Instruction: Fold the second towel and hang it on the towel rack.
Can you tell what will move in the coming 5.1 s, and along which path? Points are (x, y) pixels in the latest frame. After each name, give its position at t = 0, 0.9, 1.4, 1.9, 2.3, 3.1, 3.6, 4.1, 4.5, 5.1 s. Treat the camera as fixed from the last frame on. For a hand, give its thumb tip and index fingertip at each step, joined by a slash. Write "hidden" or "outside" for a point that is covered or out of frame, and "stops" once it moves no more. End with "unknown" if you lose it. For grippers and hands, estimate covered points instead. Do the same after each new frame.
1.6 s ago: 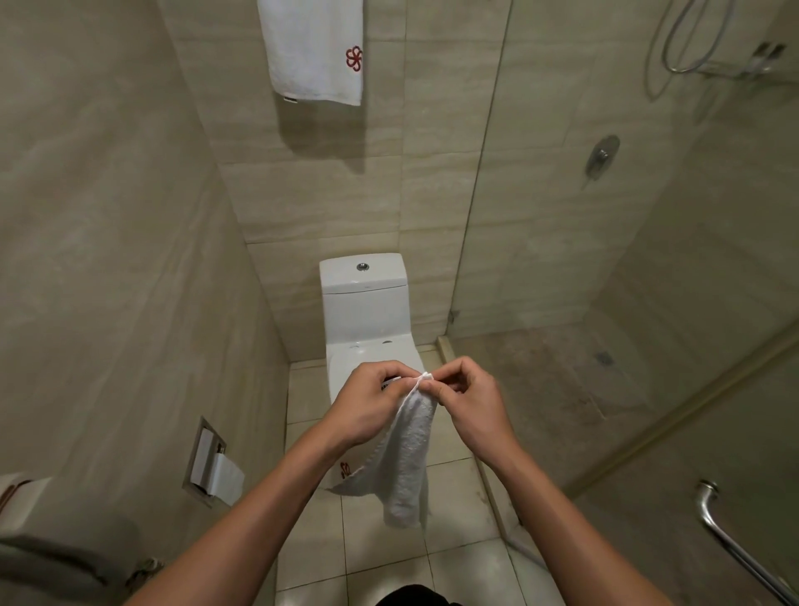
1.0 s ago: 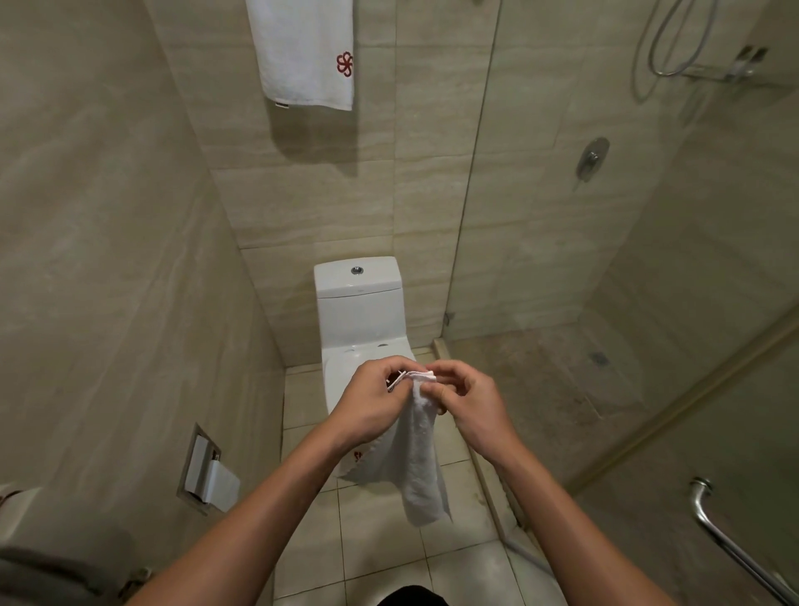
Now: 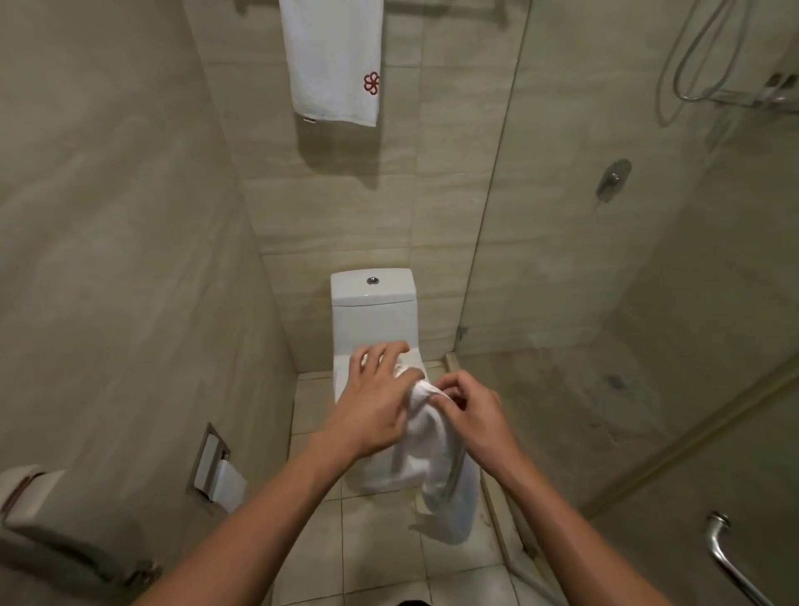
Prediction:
white hand towel with red logo: (431, 456) (434, 404) (476, 489) (421, 432) (422, 423) (408, 432) (413, 414) (430, 435) (414, 430) (429, 436)
left hand: (403, 403)/(417, 378) (360, 338)/(371, 333) (433, 414)/(428, 390) (403, 380)/(417, 380) (386, 391)/(395, 373) (399, 385)/(401, 388) (385, 360)/(384, 368) (412, 378)/(414, 390) (429, 378)/(425, 382) (411, 361)/(409, 382)
right hand: (433, 396)/(434, 394) (492, 404)/(463, 385) (439, 389)/(427, 379) (449, 413)/(444, 409) (466, 401)/(445, 390) (455, 392)/(446, 385) (484, 401)/(467, 388) (448, 381)/(442, 372) (444, 372)/(433, 368) (459, 365)/(451, 369)

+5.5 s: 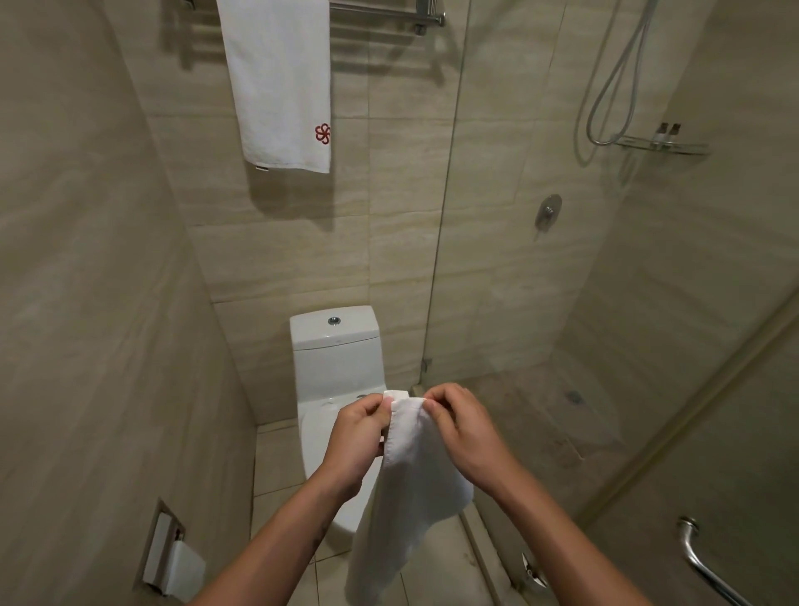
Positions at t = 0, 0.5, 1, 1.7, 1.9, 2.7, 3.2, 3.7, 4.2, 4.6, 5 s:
white hand towel with red logo: (409, 487) (428, 502) (438, 506) (417, 449) (424, 437) (442, 384) (404, 290) (378, 198) (380, 145) (383, 110) (382, 98)
left hand: (391, 402)/(410, 411) (404, 416)/(421, 427) (411, 412)/(421, 403) (397, 373)/(403, 379) (394, 368)/(397, 374) (373, 302)/(375, 309) (339, 202)/(345, 199) (327, 106)/(328, 105) (331, 51)/(346, 57) (347, 18)/(349, 3) (366, 6)/(350, 7)
right hand: (430, 403)/(426, 412) (427, 404)/(428, 413) (436, 404)/(436, 413) (462, 438)/(470, 445) (474, 420)/(489, 433) (474, 309)/(473, 304) (446, 220)/(429, 221) (422, 122)/(410, 119) (421, 59)/(409, 51) (420, 22)/(412, 2) (406, 22)/(407, 7)

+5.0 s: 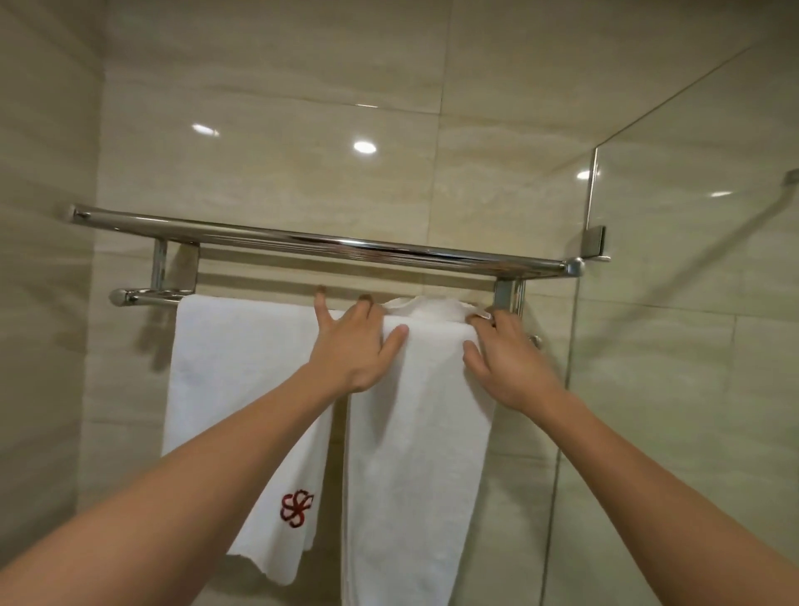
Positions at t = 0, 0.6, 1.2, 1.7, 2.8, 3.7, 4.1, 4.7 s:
white hand towel with red logo: (415, 456) (410, 469) (430, 478) (453, 488) (423, 464) (415, 483) (422, 480) (424, 430)
left hand: (400, 323)/(381, 318) (409, 320)/(373, 330) (391, 320)/(380, 304) (413, 424)/(388, 359) (368, 299)/(364, 309) (382, 373)/(374, 314) (372, 331)/(380, 306) (374, 301)/(387, 306)
right hand: (468, 343)/(472, 320) (477, 403)/(484, 356) (467, 430)/(448, 417) (489, 387)/(472, 366) (497, 331)/(480, 321) (498, 405)/(517, 336) (512, 372)/(532, 326) (514, 321)/(498, 312)

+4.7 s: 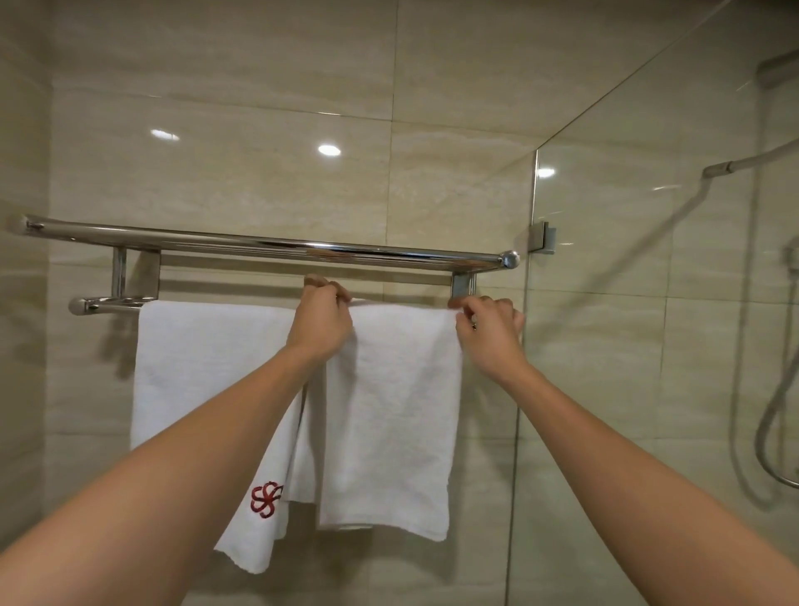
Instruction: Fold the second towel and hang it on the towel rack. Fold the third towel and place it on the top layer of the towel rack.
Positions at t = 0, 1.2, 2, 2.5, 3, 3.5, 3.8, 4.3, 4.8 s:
left hand: (335, 299)/(348, 303) (345, 342)/(343, 302) outside/(246, 573) outside unknown
right hand: (465, 312)/(451, 304) (449, 358)/(450, 314) outside/(310, 570) outside unknown

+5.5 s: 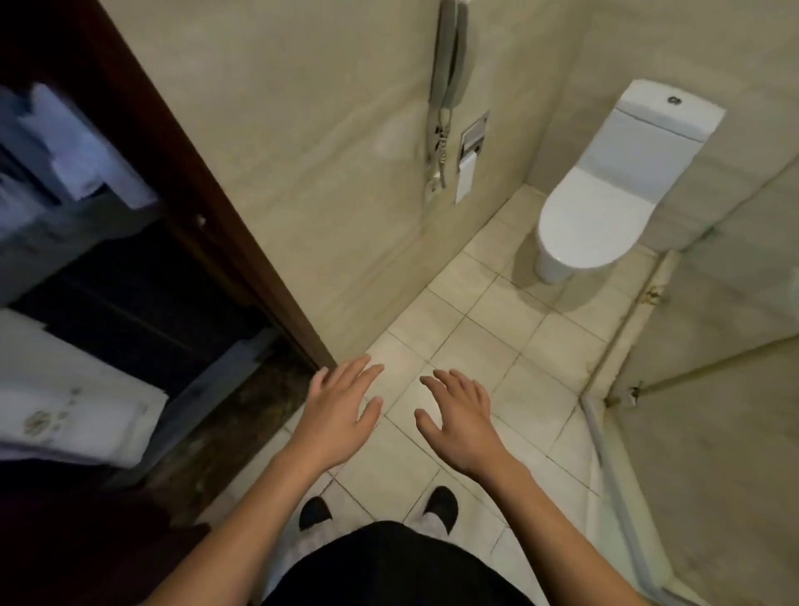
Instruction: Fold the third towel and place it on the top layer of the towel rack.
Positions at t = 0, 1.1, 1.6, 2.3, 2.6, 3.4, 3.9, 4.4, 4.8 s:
white towel: (81, 150) (81, 150) (81, 150) (81, 150) (81, 150) (73, 111) (51, 108) (14, 105) outside
left hand: (378, 392)/(381, 359) (58, 373)/(61, 338) (16, 299)/(13, 267) outside/(6, 190) (21, 208)/(27, 182) (83, 172)/(84, 166) (28, 157)/(19, 162) outside outside
right hand: (420, 405)/(424, 373) (85, 361)/(90, 327) (48, 286)/(46, 254) (24, 208)/(39, 192) (60, 195)/(70, 175) (82, 172)/(85, 153) (51, 162)/(55, 138) (9, 188)/outside outside

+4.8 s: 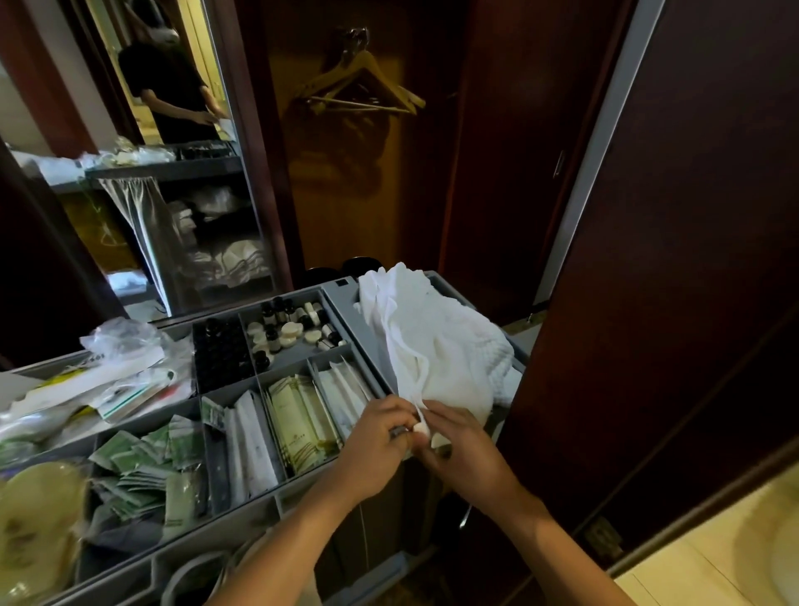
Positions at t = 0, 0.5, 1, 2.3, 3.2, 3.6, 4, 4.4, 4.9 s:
white towel: (431, 350) (431, 353) (444, 377) (451, 422) (503, 512) (597, 576) outside outside outside
left hand: (424, 435)/(425, 435) (416, 432)/(432, 423) (439, 433)/(453, 412) (472, 412)/(469, 425) (538, 490)/(529, 498) (676, 568)/(667, 573) outside outside outside
right hand: (411, 441)/(407, 413) (435, 450)/(423, 432) (460, 456)/(474, 459) (475, 454)/(484, 420) (626, 586)/(635, 588) outside outside outside outside

